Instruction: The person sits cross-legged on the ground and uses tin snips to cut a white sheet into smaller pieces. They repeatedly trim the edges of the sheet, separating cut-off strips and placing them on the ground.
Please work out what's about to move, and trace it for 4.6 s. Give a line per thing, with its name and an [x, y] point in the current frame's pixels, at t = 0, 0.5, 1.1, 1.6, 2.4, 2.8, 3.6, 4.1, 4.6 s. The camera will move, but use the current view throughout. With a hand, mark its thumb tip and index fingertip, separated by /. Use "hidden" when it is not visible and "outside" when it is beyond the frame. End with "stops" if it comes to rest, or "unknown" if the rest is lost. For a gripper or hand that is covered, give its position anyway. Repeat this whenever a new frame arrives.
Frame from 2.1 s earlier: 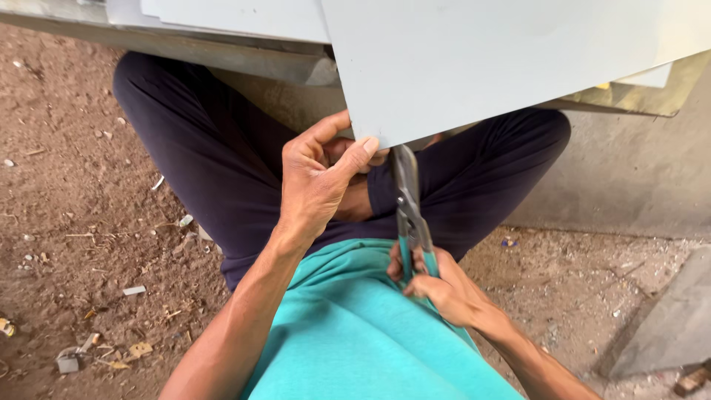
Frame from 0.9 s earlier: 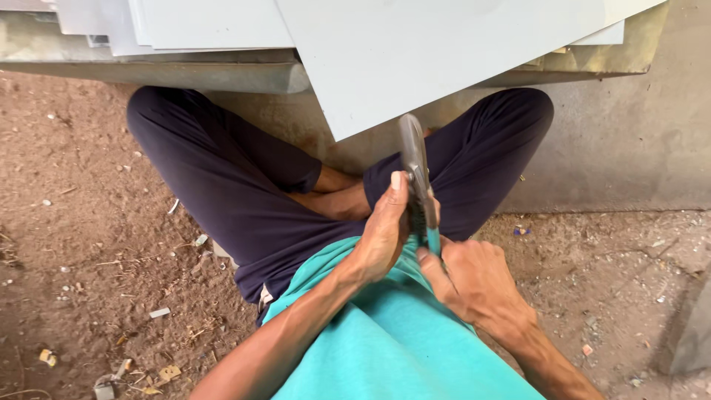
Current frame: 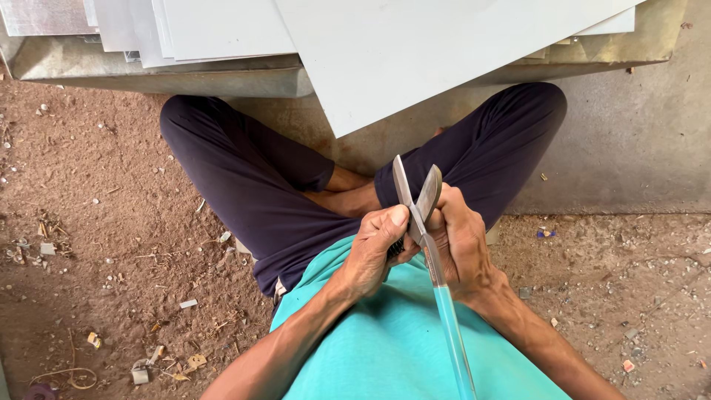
tin snips with teal handles: [425, 240] [404, 199] [411, 250] [422, 265] [419, 191] [474, 205] [398, 193] [401, 190] [423, 181]
white metal sheet: [428, 44] [428, 44] [428, 44] [428, 44] [428, 44] [434, 49] [421, 60] [425, 60] [316, 54]
left hand: [396, 213]/[404, 249] [374, 182]/[404, 197] [387, 219]/[405, 240] [397, 233]/[418, 254] [399, 172]/[432, 192] [345, 127]/[355, 124] [351, 136]/[346, 114] [341, 108]/[343, 125] [392, 112]/[397, 119]
right hand: [432, 216]/[422, 214] [445, 251]/[414, 192] [446, 266]/[442, 264] [432, 247]/[423, 234] [406, 268]/[407, 238] [440, 240]/[427, 230] [407, 241]/[399, 226] [410, 234]/[407, 234] [412, 241]/[403, 207]

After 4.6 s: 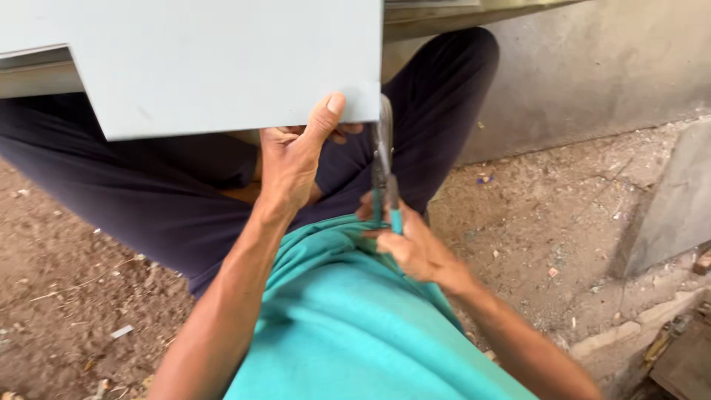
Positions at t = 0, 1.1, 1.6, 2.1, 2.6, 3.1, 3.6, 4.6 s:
tin snips with teal handles: [386, 176] [390, 166] [406, 178] [402, 177] [417, 158] [421, 154] [401, 185] [324, 193]
white metal sheet: [228, 56] [255, 70] [214, 59] [285, 41] [325, 37] [324, 45] [283, 58] [189, 113]
left hand: [339, 113]/[346, 118] [367, 113]/[368, 111] [369, 94]/[359, 105] [373, 101]/[376, 96] [419, 92]/[417, 84] [419, 94]/[415, 84] [377, 93]/[373, 94] [238, 201]/[199, 160]
right hand: [384, 244]/[368, 206] [375, 223]/[375, 221] [398, 227]/[397, 223] [384, 233]/[372, 210] [395, 223]/[387, 208] [397, 214]/[390, 200] [393, 241]/[377, 218] [370, 235]/[360, 223]

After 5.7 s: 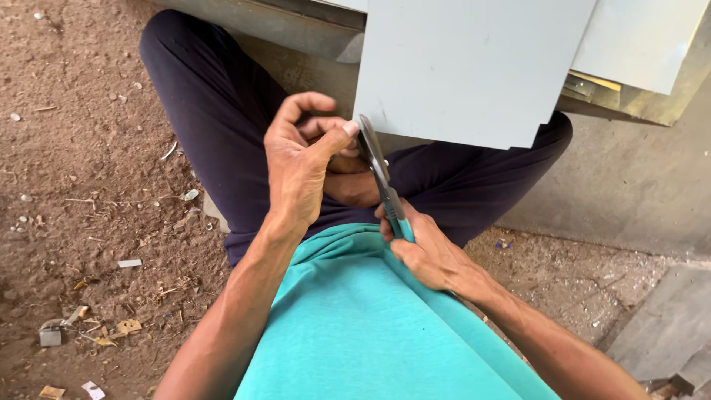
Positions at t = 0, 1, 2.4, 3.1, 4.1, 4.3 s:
tin snips with teal handles: [384, 187] [419, 216] [401, 169] [444, 218] [414, 196] [417, 195]
white metal sheet: [467, 61] outside [513, 50] [407, 34] [476, 74] [481, 76]
left hand: [350, 125]/[331, 105] [513, 129]/[501, 100] [334, 143]/[295, 134] [350, 90]/[357, 132] [405, 131]/[404, 119] [407, 103]/[400, 111]
right hand: [399, 248]/[381, 219] [414, 244]/[413, 243] [442, 222]/[423, 207] [443, 260]/[440, 261] [410, 244]/[404, 230] [410, 240]/[405, 236]

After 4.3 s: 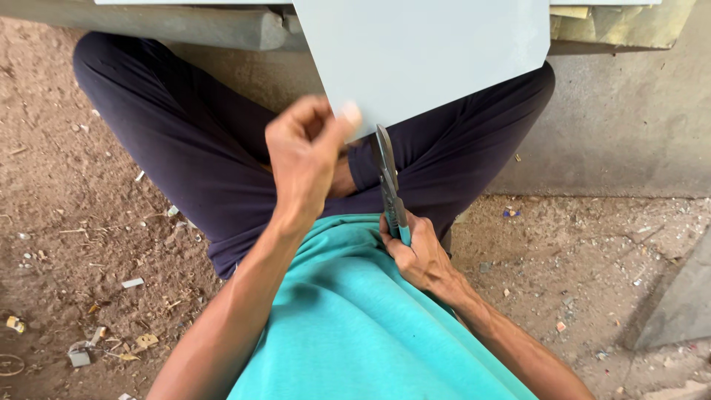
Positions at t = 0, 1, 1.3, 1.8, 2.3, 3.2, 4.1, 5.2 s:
tin snips with teal handles: [391, 189] [441, 173] [447, 163] [447, 159] [393, 208] [362, 194] [363, 187] [435, 179]
white metal sheet: [422, 53] [333, 24] [330, 28] [323, 32] [326, 47] [312, 67] [298, 69] [299, 29]
left hand: [346, 101]/[344, 109] [449, 94]/[446, 89] [448, 93]/[445, 87] [453, 89]/[452, 84] [290, 146]/[283, 135] [298, 179]/[296, 176] [297, 189]/[295, 187] [450, 112]/[439, 106]
right hand: [391, 239]/[386, 234] [422, 228]/[414, 206] [429, 223]/[421, 204] [430, 218]/[423, 218] [420, 262]/[391, 233] [393, 248]/[373, 223] [385, 236]/[385, 230] [410, 240]/[396, 200]

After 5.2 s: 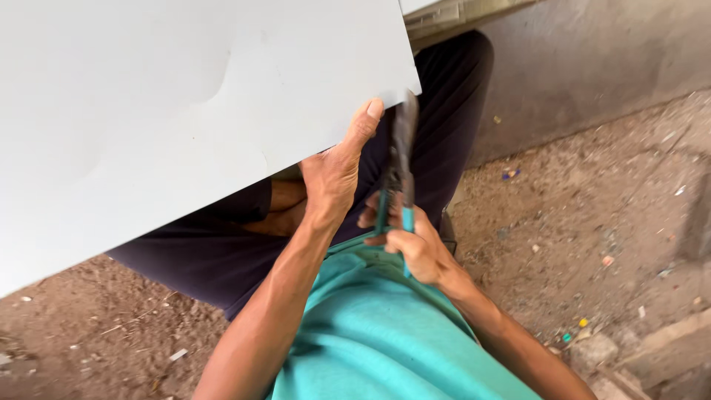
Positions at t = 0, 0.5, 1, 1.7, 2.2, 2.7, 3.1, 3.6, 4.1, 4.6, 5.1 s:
tin snips with teal handles: [400, 172] [400, 162] [400, 162] [383, 183] [384, 173] [412, 206] [391, 198] [396, 186] [387, 187] [384, 181] [352, 195]
white metal sheet: [183, 100] [208, 95] [206, 105] [161, 108] [166, 116] [129, 172] [132, 179] [150, 163] [149, 162] [111, 192] [112, 227]
left hand: [372, 112]/[364, 106] [382, 113]/[374, 108] [383, 115]/[376, 109] [350, 135]/[337, 136] [350, 133]/[340, 130] [270, 204]/[241, 170] [270, 188]/[269, 181] [264, 183]/[261, 177] [271, 177]/[279, 185] [280, 216]/[276, 195] [263, 226]/[231, 204]
right hand: [392, 244]/[370, 206] [390, 231]/[374, 193] [388, 225]/[382, 221] [387, 253]/[368, 215] [389, 235]/[384, 232] [429, 260]/[409, 238] [432, 242]/[410, 224] [440, 227]/[415, 211] [438, 225]/[409, 210] [436, 224]/[409, 204] [409, 226]/[390, 212]

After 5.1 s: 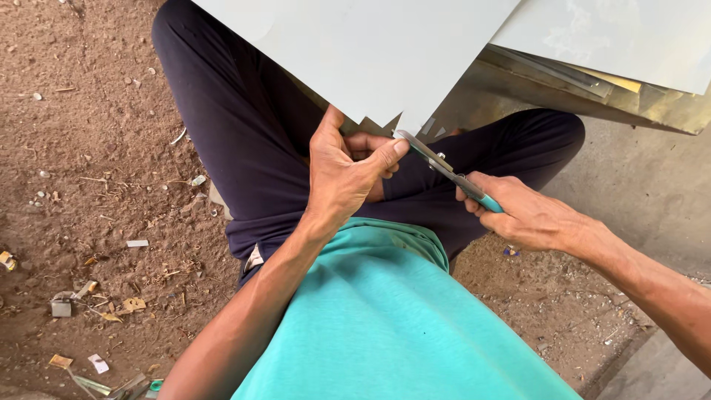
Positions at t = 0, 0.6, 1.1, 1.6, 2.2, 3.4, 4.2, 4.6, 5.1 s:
tin snips with teal handles: [447, 171] [452, 168] [375, 164] [358, 179] [373, 154] [393, 145] [445, 201] [436, 192] [441, 178]
white metal sheet: [367, 47] outside outside [29, 163] [14, 116] stops
white metal sheet: [611, 36] [611, 36] [611, 36] [611, 36] [611, 36] [488, 3] [424, 13] [467, 20] [520, 64]
left hand: [403, 141]/[376, 112] outside/[237, 19] outside [81, 94]/[92, 79] [288, 5]/outside [302, 117]/[269, 116] [394, 77]/[388, 100] [378, 41]/[391, 57] [427, 91]/[429, 88]
right hand: [486, 218]/[467, 202] [449, 231]/[439, 220] [388, 222]/[380, 218] [380, 232]/[372, 230] [385, 210]/[374, 204] [436, 188]/[415, 177] [443, 245]/[437, 247] [435, 248]/[423, 222] [428, 231]/[419, 211]

